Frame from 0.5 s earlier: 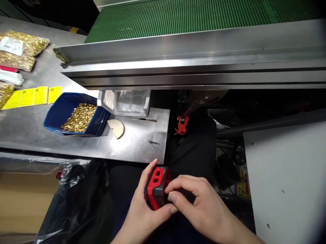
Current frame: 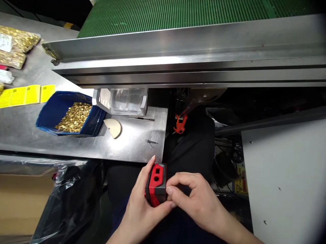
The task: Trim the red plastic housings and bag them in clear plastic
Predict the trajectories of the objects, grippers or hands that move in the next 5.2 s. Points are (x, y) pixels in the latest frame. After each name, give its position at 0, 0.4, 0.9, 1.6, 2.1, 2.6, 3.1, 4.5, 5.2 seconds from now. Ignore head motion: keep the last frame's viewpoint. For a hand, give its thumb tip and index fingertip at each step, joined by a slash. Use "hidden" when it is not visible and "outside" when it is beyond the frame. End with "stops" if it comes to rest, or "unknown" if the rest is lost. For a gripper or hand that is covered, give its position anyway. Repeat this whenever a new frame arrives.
red and black plastic housing: (157, 186) (158, 184) (158, 182) (158, 195) (158, 195) (158, 195) (158, 190) (160, 203) (160, 202)
right hand: (168, 191)/(166, 198) (170, 189)/(168, 198) (167, 184)/(165, 196) (165, 190)/(165, 200) (165, 190)/(164, 202) (164, 189)/(164, 200) (185, 170)/(181, 166) (159, 175)/(155, 178) (162, 173)/(157, 173)

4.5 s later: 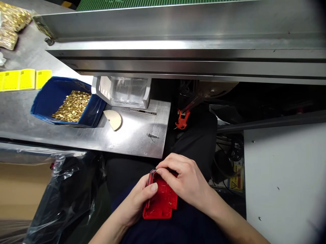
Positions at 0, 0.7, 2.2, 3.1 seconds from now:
red and black plastic housing: (160, 198) (161, 196) (163, 201) (175, 191)
left hand: (158, 184)/(167, 178) (161, 180)/(170, 179) (166, 190)/(174, 182) (156, 162)/(176, 167)
right hand: (160, 170)/(156, 173) (163, 168)/(158, 167) (169, 172)/(162, 171) (173, 169)/(167, 166)

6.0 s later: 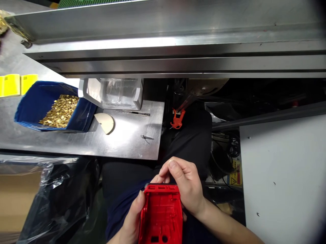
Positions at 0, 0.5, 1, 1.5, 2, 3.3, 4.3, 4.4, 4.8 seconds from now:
red and black plastic housing: (161, 215) (161, 212) (161, 211) (160, 211) (161, 212) (161, 213) (171, 220) (170, 220) (140, 225)
left hand: (144, 188)/(169, 179) (144, 185)/(169, 179) (144, 183)/(170, 178) (144, 182)/(170, 174) (145, 184)/(175, 199) (144, 184)/(169, 178) (153, 232)/(178, 186) (154, 241)/(178, 186) (119, 233)/(154, 183)
right hand: (168, 160)/(161, 177) (171, 156)/(166, 175) (171, 156)/(163, 172) (171, 155)/(165, 171) (171, 158)/(163, 172) (184, 155)/(179, 167) (185, 168)/(179, 167) (186, 164)/(180, 163) (151, 146)/(151, 142)

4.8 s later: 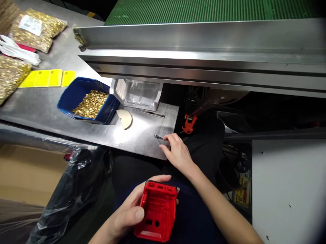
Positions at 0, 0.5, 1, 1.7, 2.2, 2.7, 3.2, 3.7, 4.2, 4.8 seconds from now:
red and black plastic housing: (157, 211) (148, 222) (152, 211) (159, 209) (161, 210) (162, 211) (163, 211) (162, 212) (162, 213) (162, 209)
metal nail clipper: (159, 138) (159, 140) (166, 141) (155, 183) (156, 185) (158, 187) (164, 181) (156, 187) (155, 186) (172, 161)
left hand: (142, 213)/(168, 178) (129, 235)/(161, 189) (138, 206)/(160, 173) (155, 201)/(164, 173) (159, 202)/(165, 173) (164, 208)/(166, 173) (163, 201)/(173, 174) (159, 203)/(169, 172) (159, 204)/(169, 173) (158, 201)/(170, 179)
right hand: (164, 145)/(164, 141) (158, 143)/(160, 140) (163, 144)/(164, 143) (160, 190)/(154, 183) (161, 191)/(155, 185) (166, 193)/(157, 186) (168, 186)/(161, 182) (164, 193)/(156, 186) (165, 192)/(157, 186) (174, 166)/(171, 162)

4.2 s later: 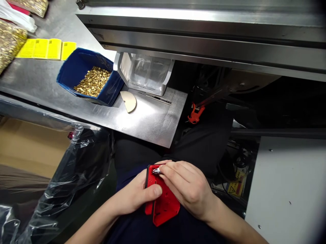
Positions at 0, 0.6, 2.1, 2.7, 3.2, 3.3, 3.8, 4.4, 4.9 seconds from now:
red and black plastic housing: (163, 197) (163, 193) (119, 143) (125, 182) (124, 178) (126, 175) (136, 174) (139, 173) (138, 173)
metal nail clipper: (157, 171) (176, 148) (156, 116) stops
beige half-round felt pad: (129, 101) (129, 101) (129, 101) (129, 101) (127, 107) (131, 122) (154, 180) (151, 177) (154, 176)
left hand: (161, 188)/(172, 159) (160, 185)/(171, 166) (74, 156)/(113, 140) (108, 163)/(128, 150) (113, 157)/(129, 154) (117, 154)/(131, 152) (126, 152)/(143, 153) (134, 151)/(147, 154) (134, 151)/(147, 155)
right hand: (167, 177)/(159, 170) (178, 152)/(175, 149) (132, 134)/(130, 139) (119, 141)/(125, 143) (126, 108)/(128, 105) (132, 117)/(132, 117) (156, 186)/(155, 178) (156, 181)/(158, 179) (157, 175)/(155, 177)

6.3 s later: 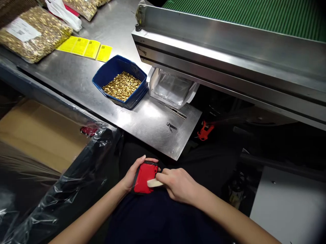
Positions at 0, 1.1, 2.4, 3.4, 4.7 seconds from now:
beige half-round felt pad: (155, 183) (162, 179) (159, 183) stops

